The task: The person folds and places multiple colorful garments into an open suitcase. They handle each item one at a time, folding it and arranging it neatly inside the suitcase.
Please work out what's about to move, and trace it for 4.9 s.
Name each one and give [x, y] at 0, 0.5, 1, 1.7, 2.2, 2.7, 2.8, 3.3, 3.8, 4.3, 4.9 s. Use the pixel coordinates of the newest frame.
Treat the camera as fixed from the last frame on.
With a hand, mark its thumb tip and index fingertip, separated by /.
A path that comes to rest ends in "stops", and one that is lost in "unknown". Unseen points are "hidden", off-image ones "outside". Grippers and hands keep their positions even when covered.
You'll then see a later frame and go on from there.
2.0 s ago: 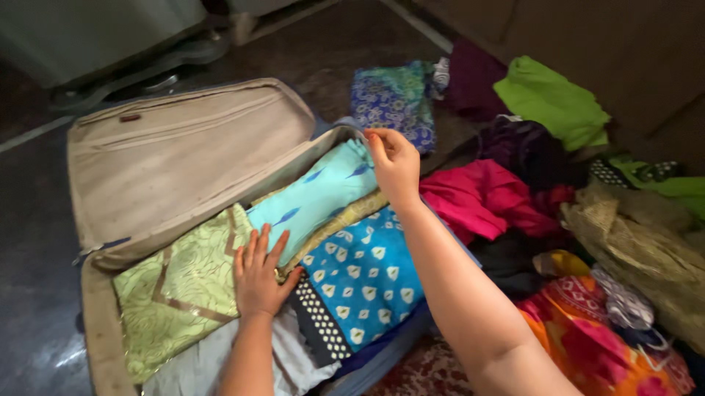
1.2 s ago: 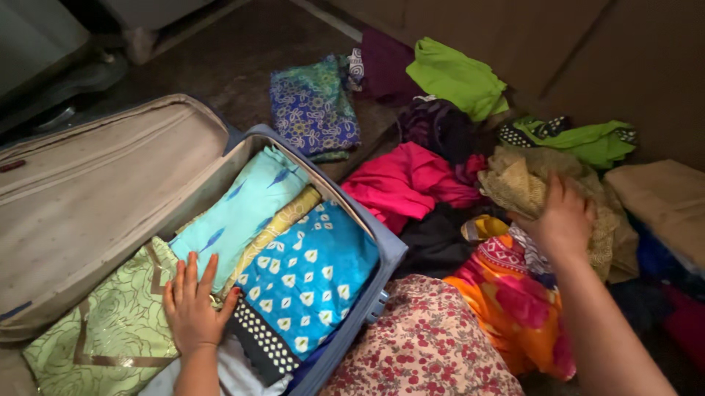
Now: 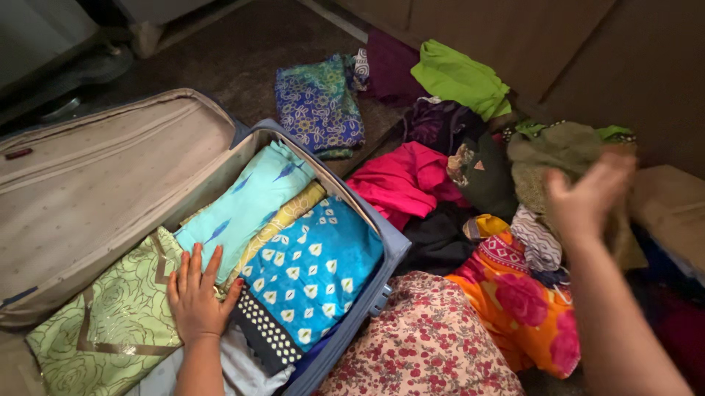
olive-gold crumpled cloth: [567, 171] [573, 184] stops
dark green cloth with pink flower motif: [485, 176] [485, 153] [489, 129] [269, 153] [285, 255] [298, 286] [298, 286] [238, 215] [224, 207] [238, 203] [243, 201]
left hand: [241, 278]/[218, 247] [239, 280]/[214, 249] [239, 279]/[215, 248] [237, 272]/[238, 236] [234, 280]/[221, 246] [253, 308]/[239, 284] [254, 308]/[238, 284] [184, 263]/[161, 249] [211, 262]/[181, 239] [225, 214]/[190, 187] [250, 215]/[217, 197]
right hand: [554, 177]/[613, 161] [484, 177]/[493, 168] [507, 124]/[500, 115] [344, 137]/[319, 112] [337, 214]/[332, 185] [351, 253]/[326, 223] [351, 252]/[324, 227] [308, 190]/[278, 161] [280, 175]/[263, 159] [242, 190]/[239, 156] [251, 197]/[247, 169]

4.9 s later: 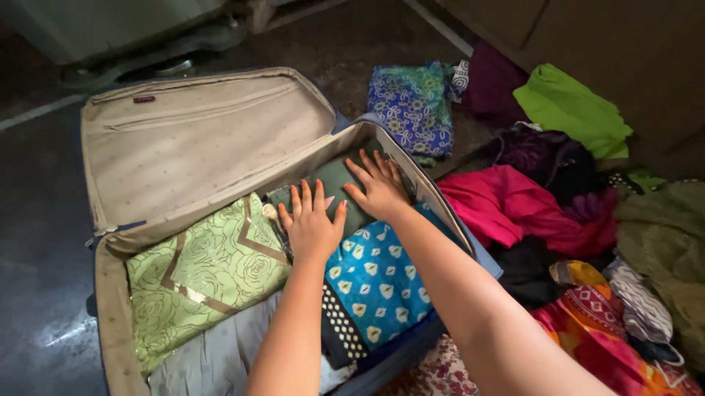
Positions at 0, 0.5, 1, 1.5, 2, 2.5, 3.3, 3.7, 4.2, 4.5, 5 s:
lime green garment: [571, 110] [571, 110] [571, 110] [571, 110] [590, 101] [590, 103] [567, 51] [398, 119] [297, 264] [305, 275] [298, 281]
left hand: [343, 204]/[317, 180] [346, 204]/[326, 179] [345, 204]/[330, 181] [364, 206]/[348, 180] [404, 218]/[393, 186] unknown
right hand: [346, 188]/[348, 160] [349, 186]/[350, 160] [354, 183]/[355, 162] [491, 128]/[488, 115] [605, 134]/[646, 146] [607, 131]/[626, 127] [603, 41]/[616, 19] [462, 118]/[451, 98] [369, 245]/[352, 221] [359, 248]/[361, 205] [291, 284]/[277, 226]

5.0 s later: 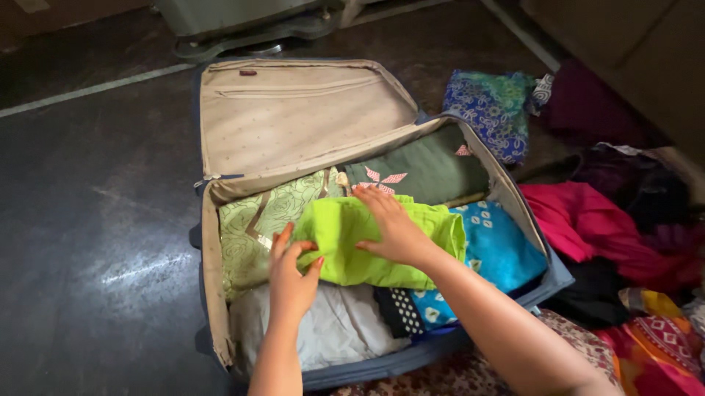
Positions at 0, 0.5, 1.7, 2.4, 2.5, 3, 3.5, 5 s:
lime green garment: [369, 242] [368, 250] [365, 225] [381, 241] [381, 241] [369, 241] [362, 242] [281, 214]
left hand: [320, 261]/[312, 248] [326, 293]/[338, 285] [260, 257]/[234, 237] [332, 277]/[289, 229] [332, 281]/[299, 226] [304, 269]/[306, 253] [350, 312]/[328, 238] [246, 245]/[238, 216]
right hand: [359, 246]/[356, 192] [377, 263]/[357, 245] [456, 188]/[450, 179] [431, 207]/[434, 180] [431, 225]/[433, 177] [434, 234]/[419, 183] [421, 282]/[381, 221] [318, 231]/[297, 210]

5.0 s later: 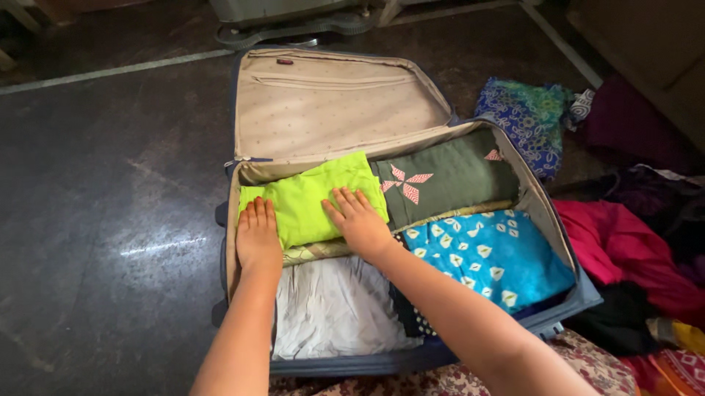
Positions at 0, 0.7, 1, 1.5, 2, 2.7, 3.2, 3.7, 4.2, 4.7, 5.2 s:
lime green garment: [311, 201] [312, 208] [324, 208] [321, 202] stops
bright pink garment: [611, 242] [611, 242] [611, 242] [611, 242] [611, 242] [611, 242] [611, 242] [611, 242] [611, 242] [579, 240] [623, 219]
left hand: [272, 229]/[267, 199] [307, 215]/[285, 190] [326, 208]/[306, 180] [399, 210]/[385, 173] [398, 211]/[386, 174] stops
right hand: [345, 223]/[327, 199] [337, 216]/[339, 181] [390, 177]/[391, 164] [454, 172]/[456, 152] [453, 171]/[455, 151] [453, 171]/[455, 151] [454, 170]/[455, 150] [451, 170]/[453, 153] [585, 173]/[591, 162] [593, 254]/[659, 253] [700, 216]/outside

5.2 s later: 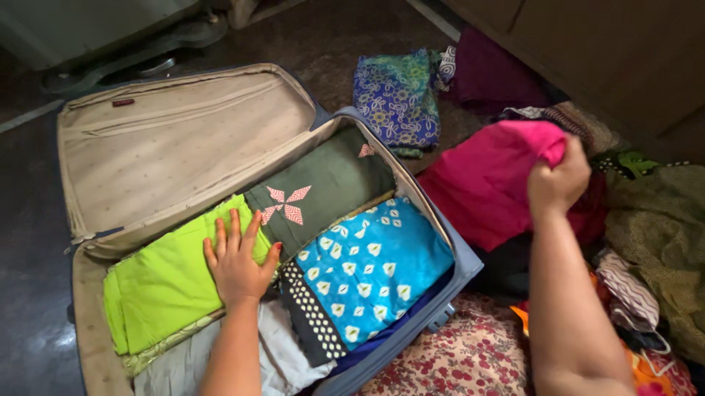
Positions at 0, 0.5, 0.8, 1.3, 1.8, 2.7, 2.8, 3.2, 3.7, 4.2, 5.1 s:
bright pink garment: [490, 181] [471, 110] [309, 210] [297, 272] [297, 256] [274, 230] [286, 238] [285, 230] [286, 240] [314, 238] [327, 238]
left hand: [279, 244]/[257, 213] [282, 244]/[259, 214] [252, 271]/[262, 248] [233, 306]/[189, 293] [372, 302]/[381, 283] [178, 197]/[181, 144] [214, 197]/[210, 154] [316, 221]/[300, 187] [395, 283]/[376, 250] [336, 259]/[319, 214] [354, 213]/[348, 169]
right hand: [551, 158]/[551, 143] [548, 35]/[543, 18] [416, 89]/[405, 66] [370, 194]/[378, 175] [414, 168]/[412, 158] [381, 178]/[376, 169] [377, 182]/[371, 171] [368, 190]/[362, 187] [365, 206]/[364, 180] [415, 216]/[404, 169] [420, 239]/[390, 192]

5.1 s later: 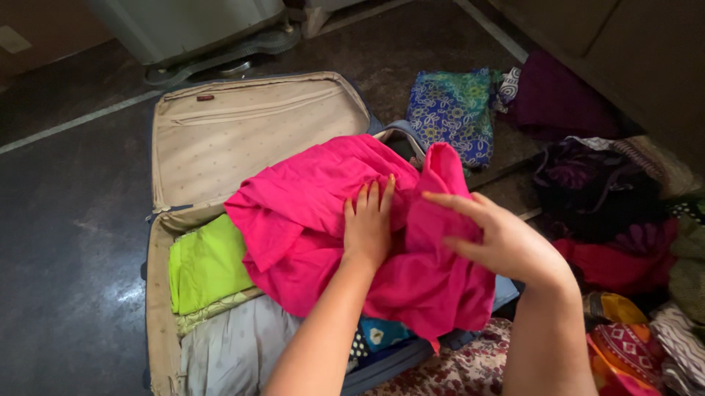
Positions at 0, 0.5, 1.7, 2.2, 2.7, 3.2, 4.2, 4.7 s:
bright pink garment: [363, 231] [358, 218] [259, 249] [306, 254] [332, 247] [293, 259] [295, 258] [283, 265]
left hand: [390, 215]/[391, 173] [233, 150]/[201, 118] outside [136, 213]/[97, 156] [376, 290]/[371, 232] [313, 230]/[318, 216] [324, 160]/[318, 154] [391, 284]/[357, 226]
right hand: [451, 246]/[427, 198] [466, 236]/[451, 179] [539, 184]/[537, 142] [495, 188]/[514, 148] [466, 184]/[470, 141] [325, 298]/[317, 228] [372, 304]/[359, 295] [379, 236]/[387, 222]

